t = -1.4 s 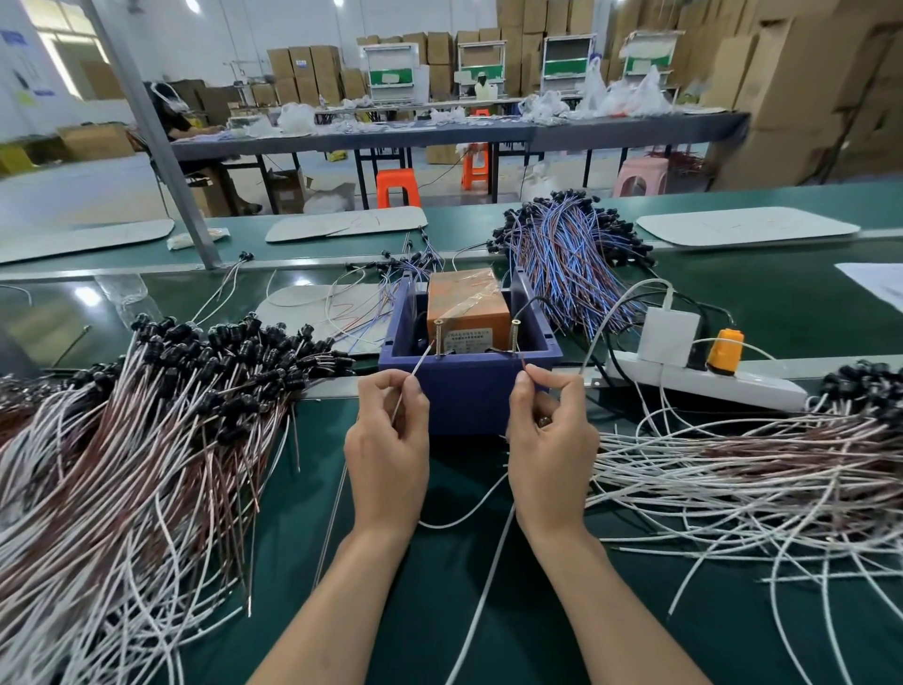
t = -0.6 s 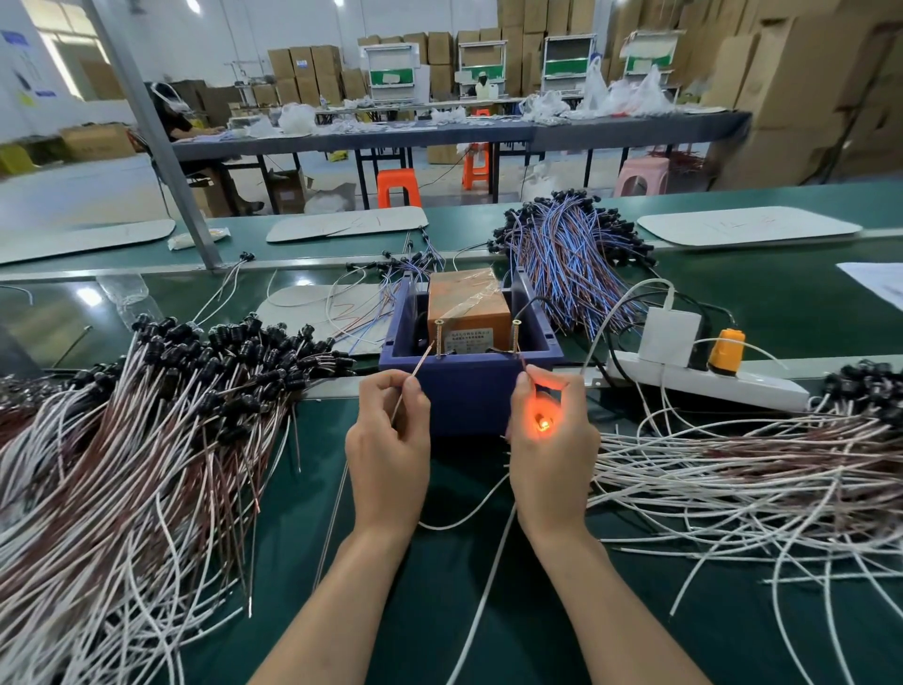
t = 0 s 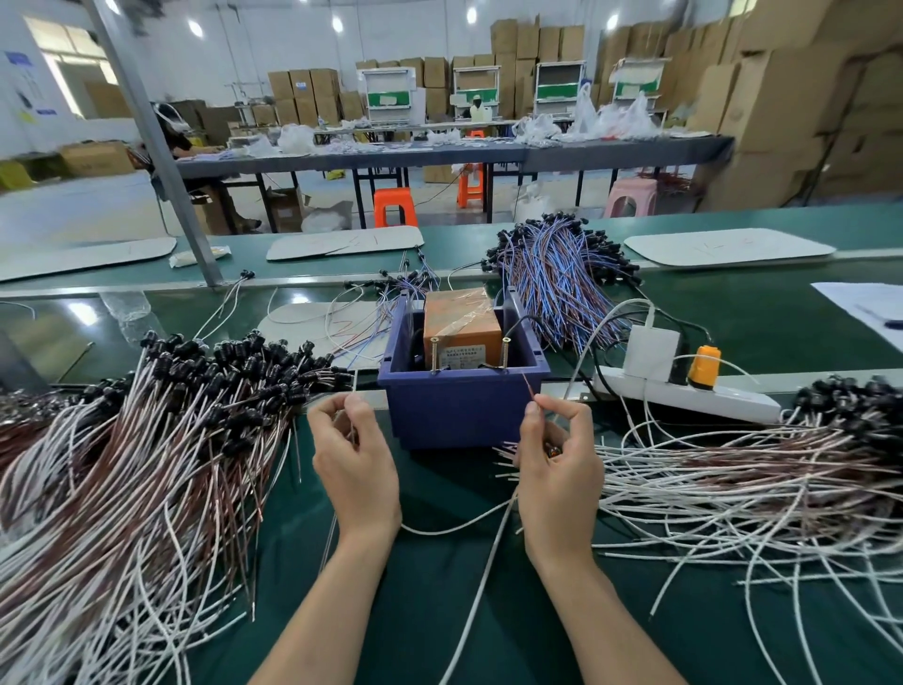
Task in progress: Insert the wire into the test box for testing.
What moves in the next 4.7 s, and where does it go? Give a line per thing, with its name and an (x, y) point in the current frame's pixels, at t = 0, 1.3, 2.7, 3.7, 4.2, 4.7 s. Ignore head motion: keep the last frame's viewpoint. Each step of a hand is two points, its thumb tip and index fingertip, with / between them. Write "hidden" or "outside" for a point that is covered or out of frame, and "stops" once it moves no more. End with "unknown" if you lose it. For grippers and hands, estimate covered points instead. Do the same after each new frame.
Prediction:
white and brown lamp wire with black socket: (473, 521) (572, 510) hidden hidden hidden hidden
white and brown lamp wire with black socket: hidden hidden hidden (523, 438) (525, 486) (527, 482)
left hand: (349, 394)/(358, 401) (557, 515)/(555, 511) (287, 411)/(287, 402) (528, 434)/(534, 404) (548, 502)/(558, 453) (479, 464)/(484, 448)
right hand: (533, 408)/(532, 407) (678, 426)/(623, 410) (517, 447)/(506, 403) (561, 422)/(511, 413) (549, 424)/(492, 418) (604, 431)/(598, 403)

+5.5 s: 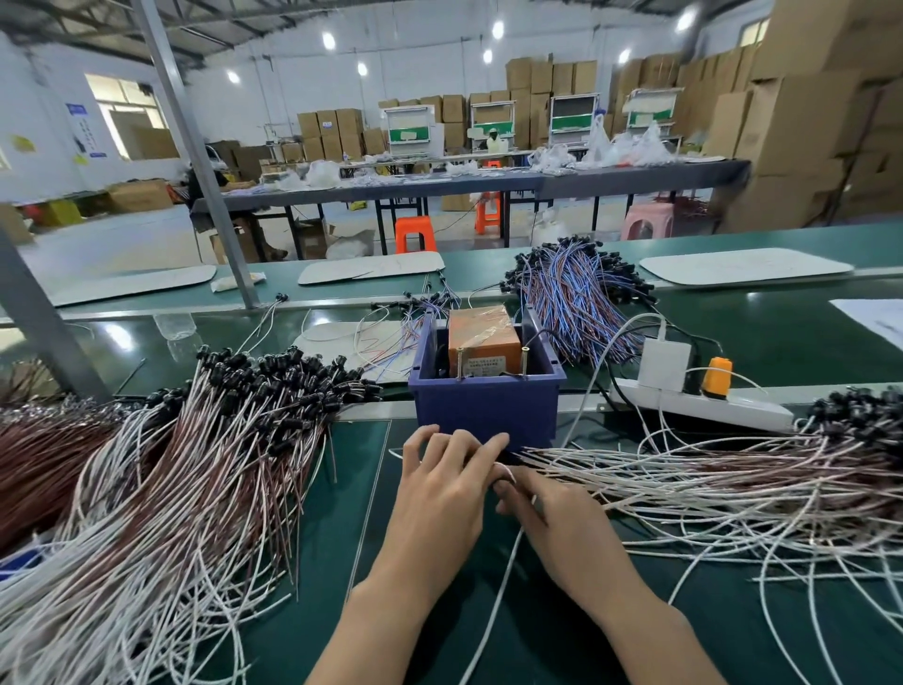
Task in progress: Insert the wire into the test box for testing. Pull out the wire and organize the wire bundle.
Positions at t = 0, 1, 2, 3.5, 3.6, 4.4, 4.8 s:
white and brown lamp wire with black socket: (501, 473) (455, 484) (493, 520) (512, 539) (510, 538) (505, 531) (506, 529)
left hand: (474, 471)/(494, 434) (334, 428)/(353, 412) (353, 427)/(369, 425) (429, 384)/(436, 405) (431, 384)/(438, 405) (431, 382)/(436, 398) (432, 381)/(437, 397)
right hand: (498, 485)/(487, 478) (486, 489)/(476, 488) (573, 436)/(572, 423) (543, 418)/(540, 428) stops

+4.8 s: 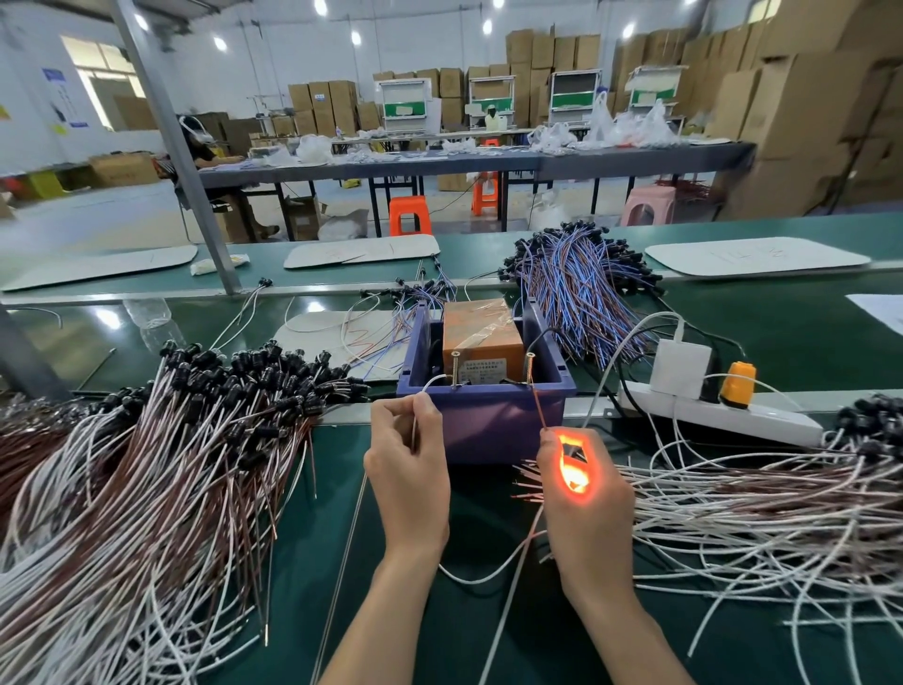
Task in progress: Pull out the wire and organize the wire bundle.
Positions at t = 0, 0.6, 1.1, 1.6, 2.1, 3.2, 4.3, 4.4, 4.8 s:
white and brown lamp wire with black socket: (505, 565) (533, 523) (628, 514) (647, 513) (795, 351) hidden hidden hidden hidden
white and brown lamp wire with black socket: hidden hidden hidden hidden hidden hidden (371, 497) (404, 579) (519, 517)
left hand: (423, 391)/(428, 409) (511, 435)/(503, 380) (620, 509)/(620, 495) (606, 503)/(603, 502) (717, 368)/(748, 387) (389, 452)/(399, 435) (518, 441)/(530, 422) (574, 482)/(586, 463) (500, 492)/(513, 477)
right hand: (546, 437)/(539, 443) (550, 438)/(520, 450) (726, 439)/(719, 483) (847, 474)/(788, 450) (794, 469)/(870, 440) (468, 497)/(444, 488) (551, 393)/(514, 366) (570, 384)/(534, 366) (701, 444)/(662, 425)

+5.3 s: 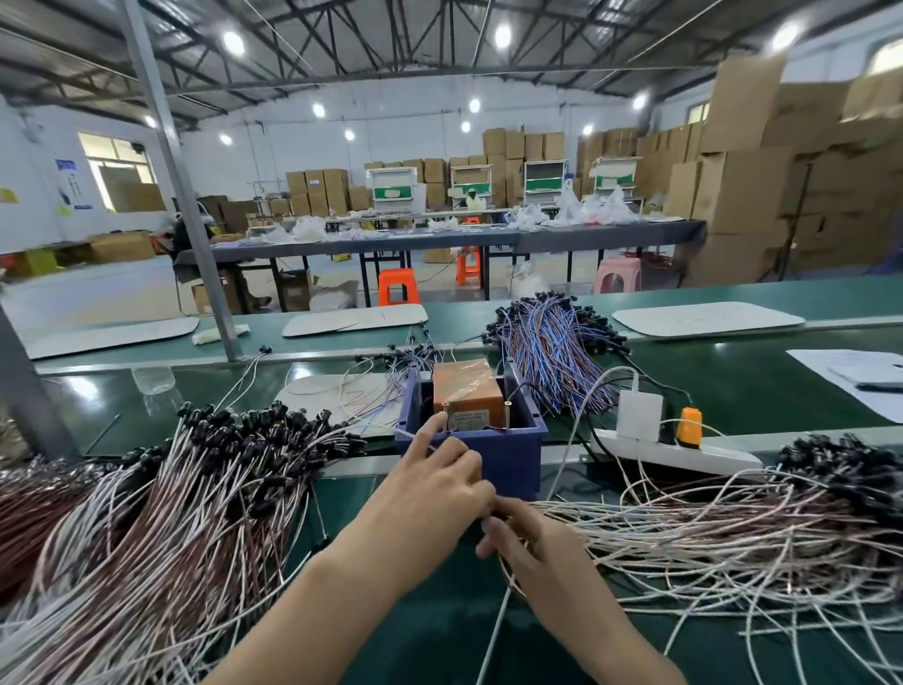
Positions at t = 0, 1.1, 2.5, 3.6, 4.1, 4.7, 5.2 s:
white and brown lamp wire with black socket: (494, 516) (486, 546) (503, 467) (503, 479) (502, 479) (502, 475) (506, 463)
left hand: (455, 511)/(475, 508) (401, 473)/(419, 471) (398, 399)/(408, 400) (411, 412)/(423, 414) (412, 415)/(424, 419) (414, 412)/(425, 419) (372, 400)/(383, 395)
right hand: (483, 517)/(470, 513) (515, 526)/(501, 514) (539, 401)/(536, 406) (529, 418)/(525, 422) (528, 420)/(525, 425) (529, 418)/(532, 399) (539, 416)/(534, 419)

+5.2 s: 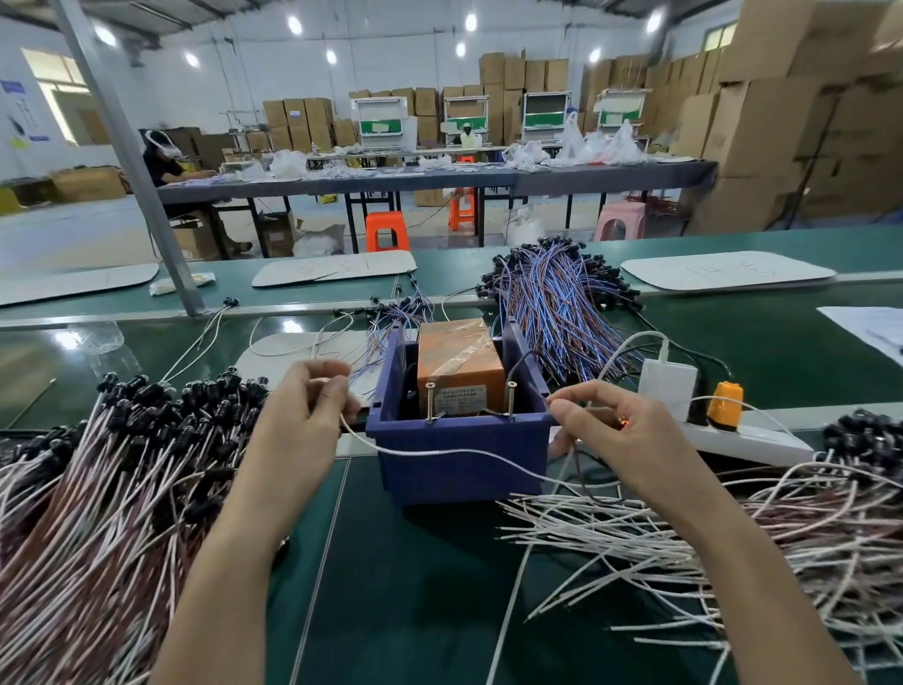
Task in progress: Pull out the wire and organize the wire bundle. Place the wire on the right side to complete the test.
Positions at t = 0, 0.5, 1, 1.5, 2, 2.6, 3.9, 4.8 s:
white and brown lamp wire with black socket: (508, 462) (586, 441) (692, 444) (830, 470) hidden hidden hidden hidden
white and brown lamp wire with black socket: hidden hidden hidden hidden hidden hidden (477, 355) (542, 375)
left hand: (337, 378)/(350, 372) (480, 321)/(502, 302) (652, 463)/(662, 465) (783, 470)/(777, 474) (623, 447)/(625, 441) (243, 450)/(244, 431) (489, 338)/(527, 293) (489, 360)/(519, 368)
right hand: (553, 402)/(545, 405) (730, 271)/(662, 298) (841, 291)/(810, 304) outside (675, 318)/(673, 280) (520, 358)/(511, 329) (461, 368)/(435, 307) (596, 287)/(576, 261)

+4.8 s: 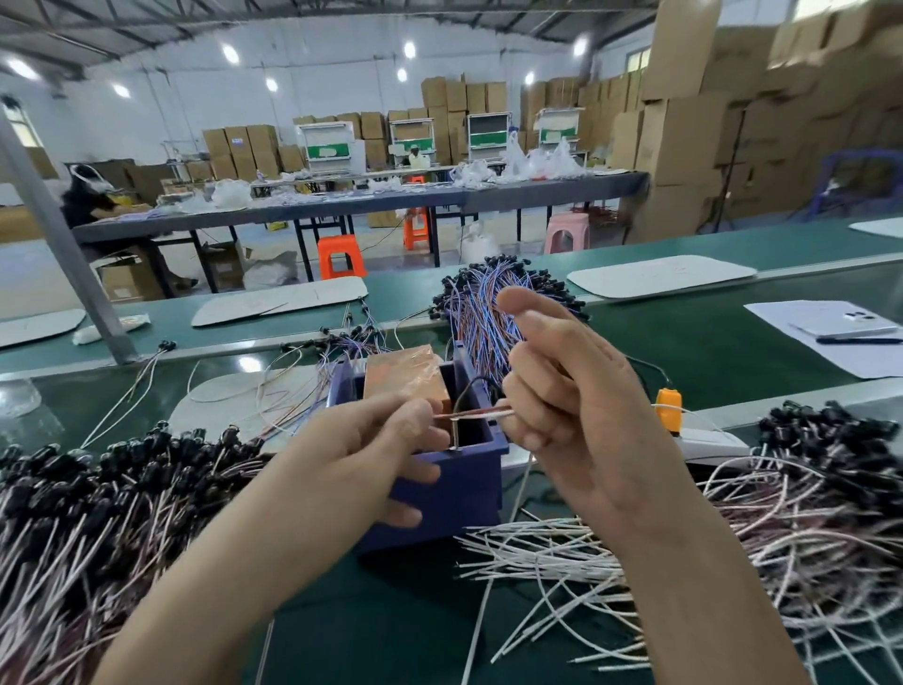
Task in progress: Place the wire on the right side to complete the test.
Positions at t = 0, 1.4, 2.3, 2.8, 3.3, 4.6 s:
white and brown lamp wire with black socket: (473, 414) (383, 426) (350, 414) (290, 450) (374, 498) (439, 536)
left hand: (421, 401)/(453, 406) (358, 375)/(389, 352) (316, 369)/(334, 352) (163, 388)/(174, 373) (166, 371)/(193, 367) (308, 436)/(340, 434)
right hand: (515, 322)/(491, 299) (338, 447)/(383, 391) (357, 438)/(347, 417) (342, 469)/(329, 448) (419, 417)/(411, 415) (487, 423)/(479, 431)

